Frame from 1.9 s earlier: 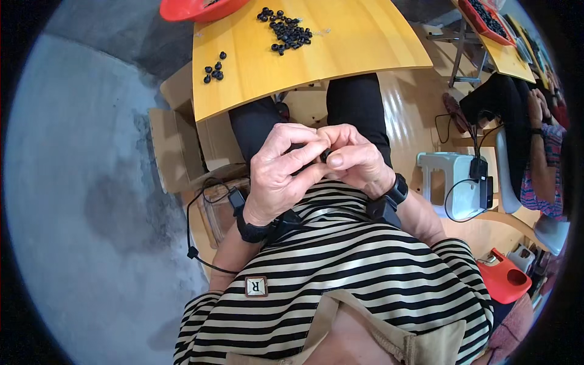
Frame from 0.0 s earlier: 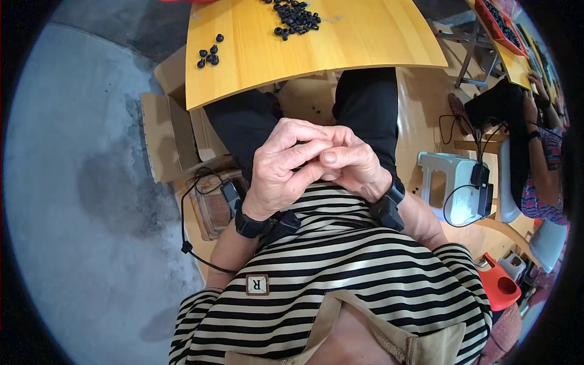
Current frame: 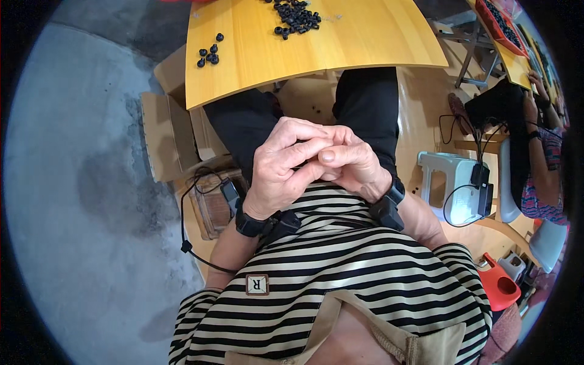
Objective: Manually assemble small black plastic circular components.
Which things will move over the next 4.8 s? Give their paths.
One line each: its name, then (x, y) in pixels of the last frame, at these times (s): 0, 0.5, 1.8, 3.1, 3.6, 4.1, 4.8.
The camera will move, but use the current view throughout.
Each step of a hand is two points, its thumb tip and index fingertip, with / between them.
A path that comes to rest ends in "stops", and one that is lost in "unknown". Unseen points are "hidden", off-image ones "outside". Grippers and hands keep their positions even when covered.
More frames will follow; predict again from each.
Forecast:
round black plastic cord lock: hidden (286, 119) (213, 68) stops
small metal spring: (306, 3) (306, 3) (306, 3) (306, 3) (307, 5) (332, 14) (336, 31)
left hand: (328, 162)/(331, 143) (286, 126)/(283, 109) (295, 46)/(286, 22) (286, 34)/(270, 23) (284, 33)/(271, 24) (302, 36)/(299, 28) (330, 32)/(331, 33)
right hand: (323, 152)/(316, 151) (311, 123)/(307, 143) (333, 115)/(329, 126) (340, 15)/(334, 9) (313, 6)/(313, 4) (337, 20)/(337, 18) (339, 36)/(338, 32)

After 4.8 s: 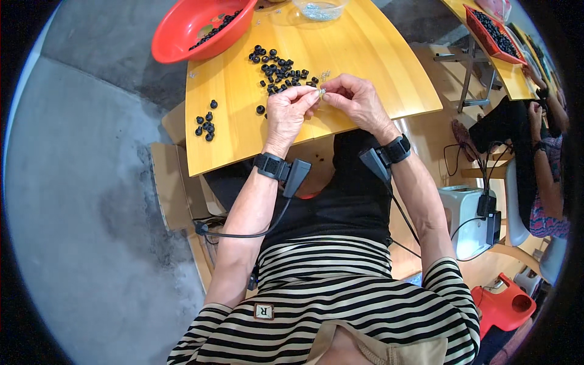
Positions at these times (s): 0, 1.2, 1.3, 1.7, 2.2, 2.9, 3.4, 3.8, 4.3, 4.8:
right hand: (326, 96)/(326, 91) (325, 96)/(327, 93) (325, 96)/(326, 94) (323, 95)/(322, 87) (328, 91)/(328, 89) (331, 89)/(333, 86) (332, 90)/(333, 84) (323, 100)/(325, 89) (324, 99)/(326, 91) (334, 84)/(335, 77)

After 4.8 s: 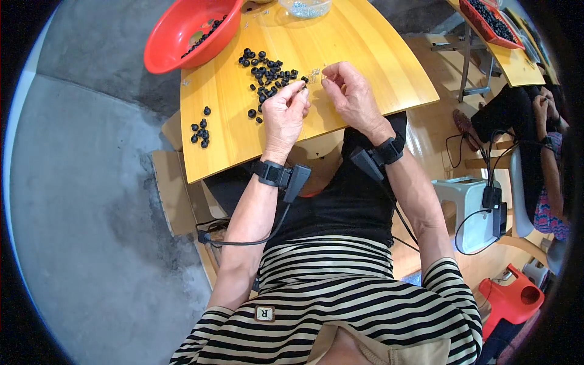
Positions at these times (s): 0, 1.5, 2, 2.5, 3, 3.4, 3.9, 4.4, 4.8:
left hand: (306, 92)/(305, 84) (301, 91)/(297, 84) (304, 90)/(301, 84) (302, 89)/(301, 83) (269, 107)/(267, 101) (246, 115)/(245, 110) (254, 131)/(247, 125) (274, 117)/(268, 112) (260, 114)/(251, 105)
right hand: (324, 82)/(326, 75) (338, 67)/(339, 63) (339, 60)/(341, 64) (354, 68)/(352, 64) (337, 82)/(336, 77) (339, 80)/(340, 77) (347, 66)/(347, 72) stops

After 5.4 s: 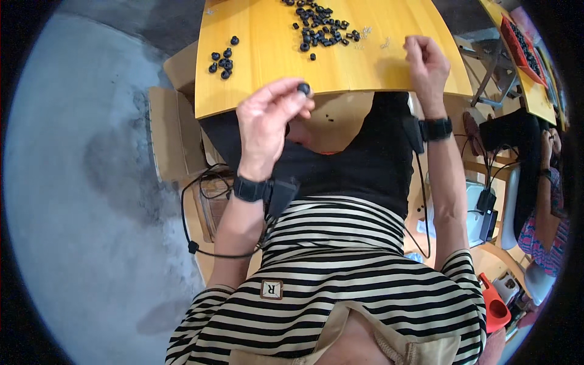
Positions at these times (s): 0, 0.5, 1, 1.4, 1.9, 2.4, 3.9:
round black plastic shell: (303, 89) (320, 125) (314, 133) (326, 130) (328, 130) (323, 129) (326, 139)
left hand: (298, 97)/(300, 79) (308, 131)/(319, 112) (306, 142)/(309, 117) (317, 139)/(322, 117) (326, 146)/(325, 124) (324, 141)/(321, 123) (328, 147)/(327, 128)
right hand: (408, 40)/(409, 42) (336, 143)/(343, 115) (324, 146)/(326, 121) (331, 142)/(335, 121) (335, 142)/(332, 123) (368, 49)/(369, 44) (331, 133)/(335, 133)

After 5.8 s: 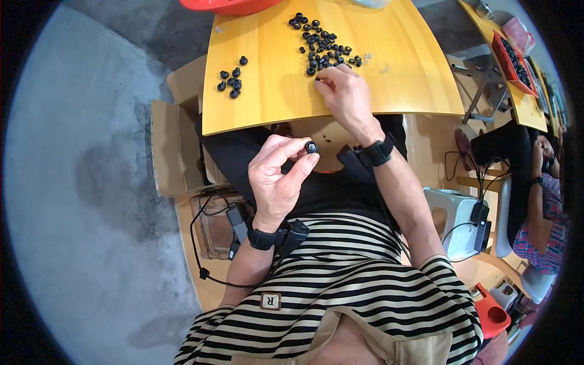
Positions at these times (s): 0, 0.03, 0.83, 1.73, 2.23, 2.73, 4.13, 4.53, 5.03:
round black plastic shell: (311, 147) (313, 148) (339, 175) (338, 170) (343, 169) (345, 159) (345, 167) (349, 171) (349, 171)
small black plastic plunger: (318, 79) (319, 78) (350, 152) (354, 147) (360, 142) (368, 146) (358, 169) (363, 173) (365, 173)
small metal spring: (311, 147) (313, 148) (344, 175) (349, 171) (356, 171) (353, 161) (349, 169) (352, 170) (356, 172)
left hand: (315, 159)/(310, 139) (316, 159)/(311, 140) (336, 184)/(341, 162) (335, 182)/(340, 157) (342, 183)/(345, 156) (344, 169)/(346, 149) (342, 177)/(344, 156) (346, 179)/(349, 158) (345, 180)/(349, 157)
right hand: (320, 82)/(325, 77) (320, 82)/(325, 76) (357, 152)/(347, 143) (356, 152)/(353, 140) (357, 146)/(355, 134) (367, 150)/(364, 136) (355, 176)/(357, 162) (357, 180)/(362, 165) (359, 182)/(364, 165)

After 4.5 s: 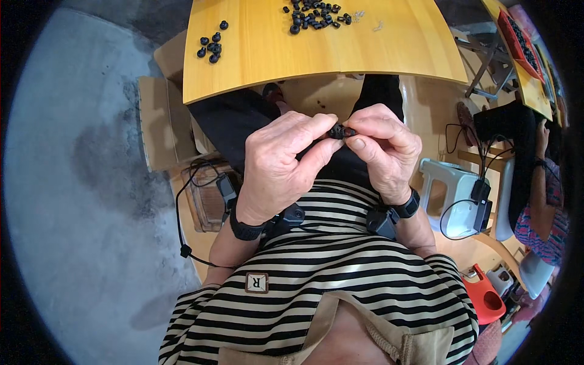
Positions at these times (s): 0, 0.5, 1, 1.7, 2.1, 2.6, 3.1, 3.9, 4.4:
right hand: (345, 143)/(350, 125) (347, 145)/(352, 125) (365, 134)/(355, 121) (355, 138)/(354, 122) (349, 142)/(352, 126) (346, 141)/(349, 125) (345, 142)/(349, 127) (344, 141)/(344, 126) (351, 140)/(348, 126)

